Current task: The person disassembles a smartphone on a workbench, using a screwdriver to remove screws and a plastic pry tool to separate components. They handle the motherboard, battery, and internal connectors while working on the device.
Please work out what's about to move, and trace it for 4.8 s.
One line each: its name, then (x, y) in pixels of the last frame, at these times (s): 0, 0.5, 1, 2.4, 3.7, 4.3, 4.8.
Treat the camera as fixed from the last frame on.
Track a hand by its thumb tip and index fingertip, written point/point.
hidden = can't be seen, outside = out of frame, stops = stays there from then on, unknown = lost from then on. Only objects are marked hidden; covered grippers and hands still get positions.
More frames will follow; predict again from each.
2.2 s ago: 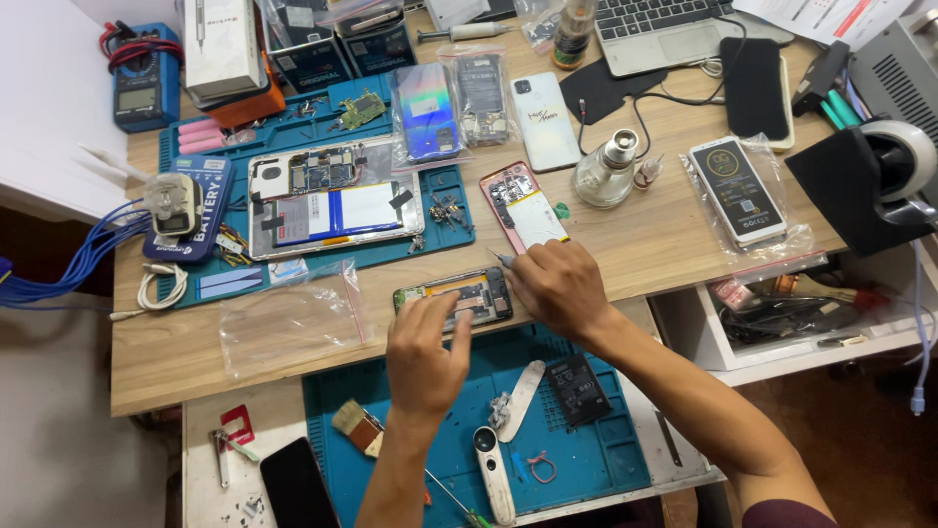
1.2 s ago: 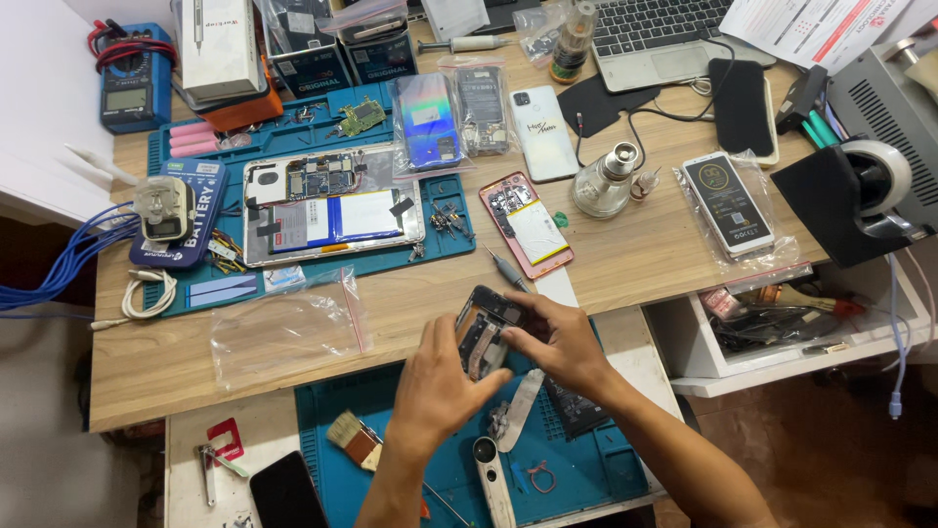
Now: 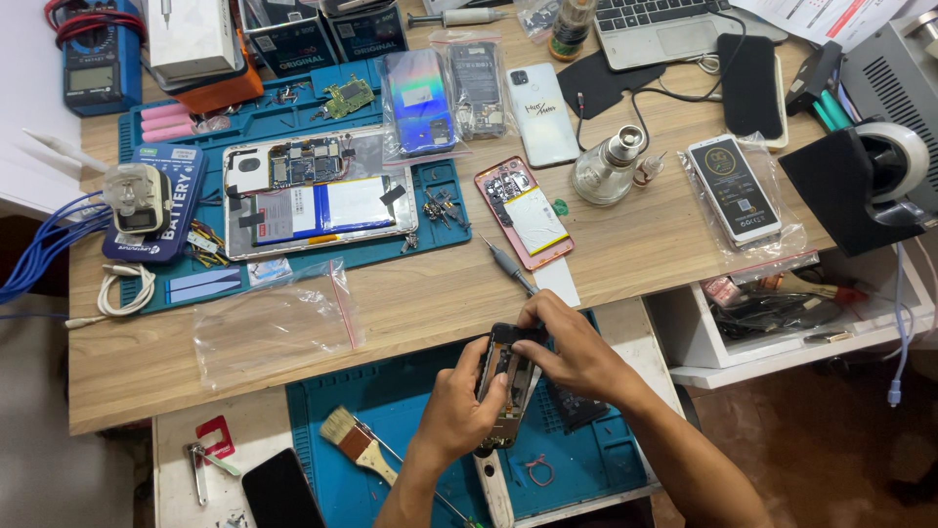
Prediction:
opened smartphone with exposed circuit board: (506, 386) (507, 388) (506, 393) (390, 367) (485, 434) (430, 404) (391, 370)
black plastic phone speaker cover: (510, 334) (511, 337) (502, 333) (381, 310) (509, 377) (432, 343) (360, 324)
left hand: (506, 376)/(503, 337) (508, 380)/(507, 339) (506, 375)/(507, 344) (383, 357)/(377, 320) (482, 419)/(498, 380) (414, 385)/(418, 348) (371, 378)/(357, 341)
right hand: (517, 344)/(525, 332) (521, 346)/(531, 335) (499, 342)/(502, 323) (505, 363)/(497, 361) (535, 370)/(523, 356) (510, 368)/(496, 358) (537, 364)/(527, 359)

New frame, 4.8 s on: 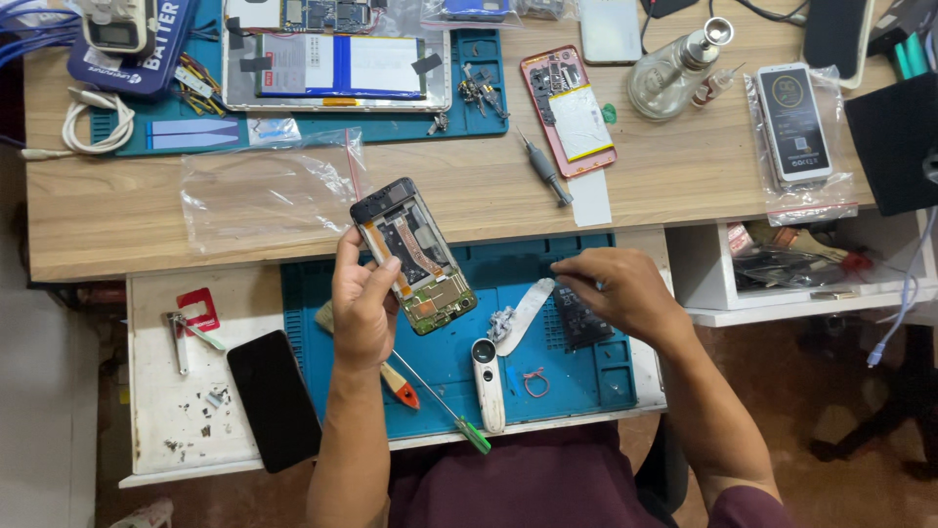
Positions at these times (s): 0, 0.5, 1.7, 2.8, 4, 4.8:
opened smartphone with exposed circuit board: (413, 255) (432, 262) (422, 259) (506, 282) (502, 293) (505, 295)
flat white plastic pry tool: (525, 315) (525, 315) (528, 322) (602, 245) (552, 289) (547, 299)
black plastic phone speaker cover: (384, 199) (409, 203) (397, 201) (504, 219) (501, 235) (498, 235)
left hand: (392, 258)/(377, 219) (415, 259)/(402, 215) (404, 258)/(389, 213) (503, 244)/(493, 194) (501, 266)/(485, 225) (498, 265)/(484, 229)
right hand: (564, 275)/(553, 269) (581, 243)/(587, 214) (554, 307)/(556, 316) (544, 234)/(543, 220) (528, 255)/(527, 244) (530, 259)/(520, 252)

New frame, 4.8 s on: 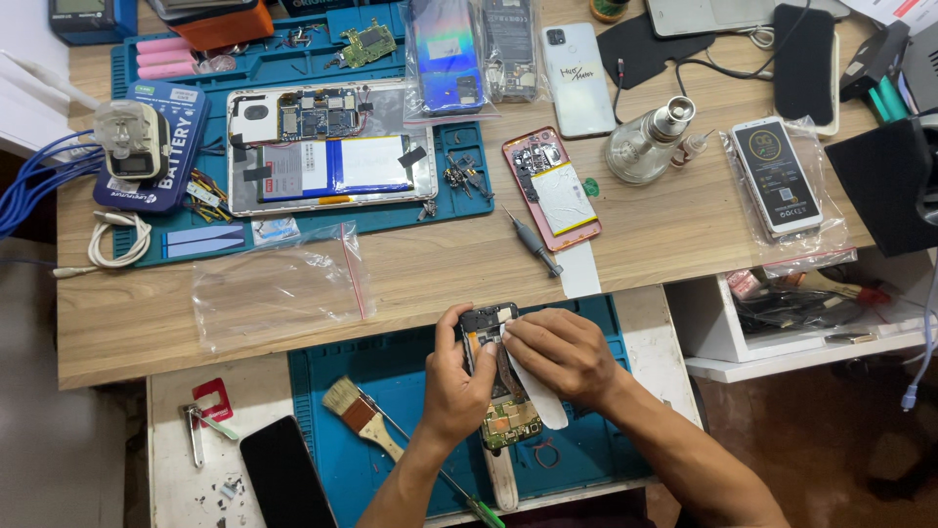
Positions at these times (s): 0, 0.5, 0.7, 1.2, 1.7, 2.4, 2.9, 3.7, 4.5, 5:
opened smartphone with exposed circuit board: (500, 375) (502, 375) (502, 378) (508, 385) (511, 387) (509, 386) (509, 387) (516, 391) (418, 375) (418, 373)
flat white plastic pry tool: (536, 384) (540, 389) (542, 393) (558, 371) (547, 368) (548, 380) (543, 385) (550, 388) (516, 345) (516, 345)
black plastic phone speaker cover: (488, 315) (489, 315) (491, 317) (497, 324) (497, 327) (497, 325) (495, 326) (503, 331) (399, 313) (398, 311)
left hand: (490, 346)/(475, 309) (494, 345)/(477, 307) (495, 346)/(480, 308) (502, 350)/(489, 309) (507, 355)/(492, 310) (503, 354)/(489, 310) (502, 354)/(489, 313) (513, 357)/(499, 314) (400, 346)/(381, 304) (400, 343)/(384, 303)
right hand: (516, 346)/(507, 338) (514, 349)/(508, 344) (516, 354)/(512, 351) (517, 354)/(512, 339) (514, 349)/(511, 339) (513, 355)/(508, 342) (508, 354)/(505, 344) (512, 355)/(516, 350) (448, 239)/(446, 235) (427, 219)/(425, 216)

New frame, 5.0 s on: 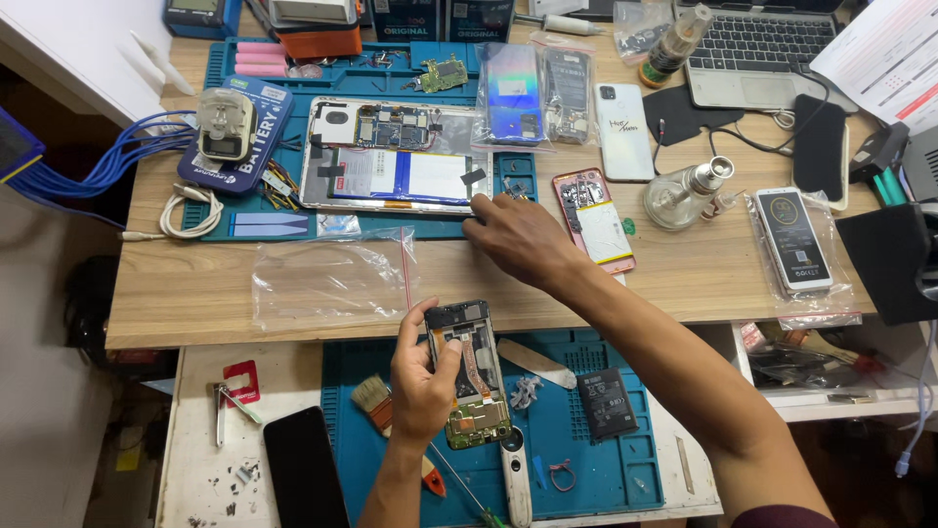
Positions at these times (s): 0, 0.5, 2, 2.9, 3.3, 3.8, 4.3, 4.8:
opened smartphone with exposed circuit board: (467, 373) (471, 374) (473, 375) (487, 375) (509, 382) (525, 389) stops
small thin metal blade: hidden hidden hidden hidden (538, 311) (574, 325) (563, 323) (543, 334)
black plastic phone speaker cover: (456, 312) (462, 315) (464, 314) (479, 317) (504, 323) (524, 330) stops
left hand: (456, 342)/(442, 304) (461, 344)/(447, 304) (463, 345)/(449, 304) (476, 344)/(464, 305) (502, 347)/(492, 308) (518, 353)/(508, 314) stops
right hand: (483, 234)/(482, 231) (505, 227)/(495, 229) (502, 221)/(504, 221) (526, 245)/(503, 228) (548, 309)/(545, 304) (581, 322)/(579, 315) (573, 330)/(576, 324) (550, 343)/(548, 332)

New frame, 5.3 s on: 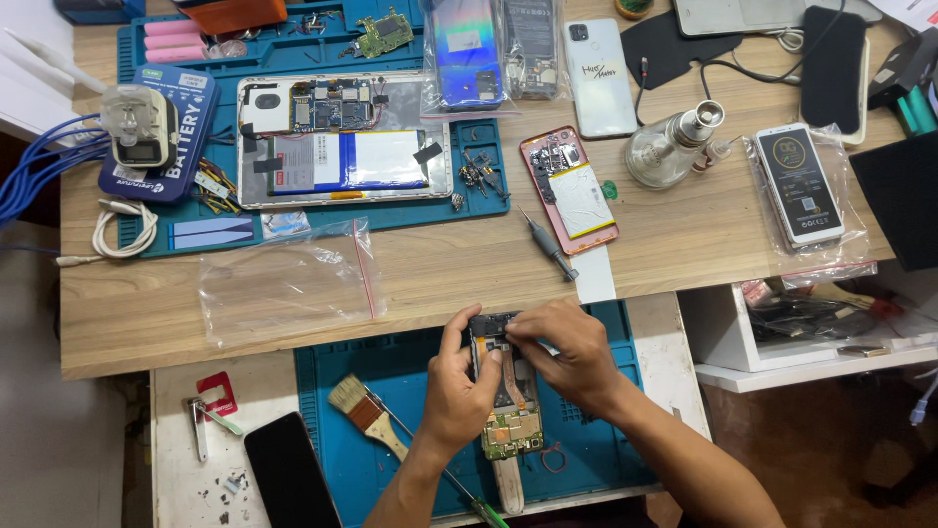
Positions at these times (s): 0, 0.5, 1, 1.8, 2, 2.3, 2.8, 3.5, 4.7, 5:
small thin metal blade: (501, 337) (499, 341) (497, 342) (518, 345) (527, 328) (519, 334) (513, 335) (512, 340) (519, 343) (521, 342)
left hand: (499, 351)/(483, 306) (496, 352)/(485, 312) (484, 342)/(483, 317) (491, 342)/(487, 319) (486, 341)/(485, 318) (483, 339)/(483, 318) (483, 338)/(480, 320) (483, 338)/(481, 322) (488, 345)/(488, 322) (489, 343)/(488, 318)
right hand: (513, 334)/(511, 332) (512, 357)/(510, 346) (507, 379)/(504, 360) (528, 362)/(525, 352) (534, 332)/(533, 330) (523, 337)/(522, 335) (518, 338)/(519, 339) (518, 356)/(515, 352) (530, 364)/(524, 358) (532, 356)/(526, 348)

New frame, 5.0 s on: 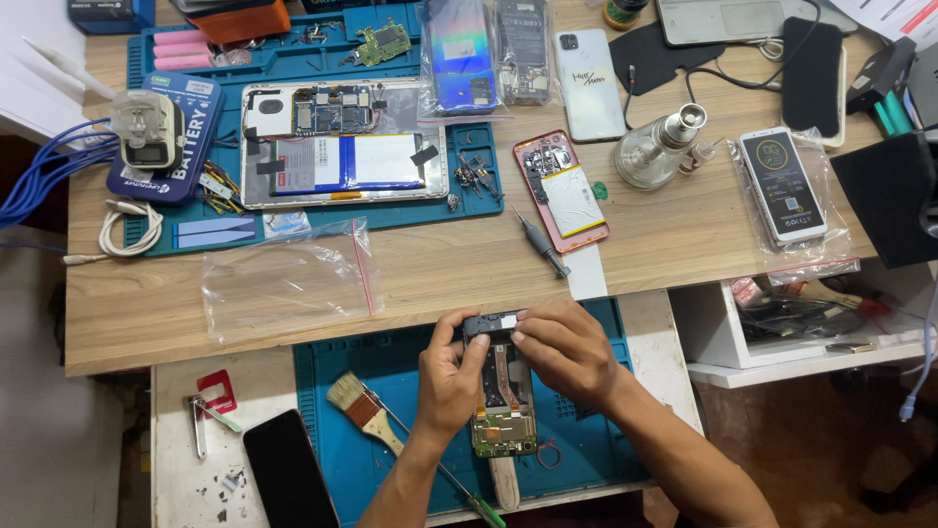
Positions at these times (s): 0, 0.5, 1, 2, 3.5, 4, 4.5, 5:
opened smartphone with exposed circuit board: (500, 383) (500, 387) (499, 378) (494, 387) (496, 393) (499, 380) (508, 370) (511, 361)
small thin metal blade: (513, 331) (540, 311) (535, 296) (502, 267) stops
black plastic phone speaker cover: (491, 323) (497, 327) (497, 330) (492, 330) (582, 197) (565, 197) stops
left hand: (484, 337)/(483, 314) (486, 339)/(487, 318) (493, 343)/(495, 339) (492, 343)/(494, 341) (489, 347)/(492, 359) (474, 338)/(476, 357) (475, 344)/(486, 321) (485, 348)/(480, 314)
right hand: (524, 346)/(518, 338) (552, 318)/(544, 322) (538, 303)/(542, 292) (517, 337)/(512, 327) (598, 212)/(599, 199) (541, 316)/(541, 296) (526, 344)/(512, 309) (527, 340)/(517, 303)

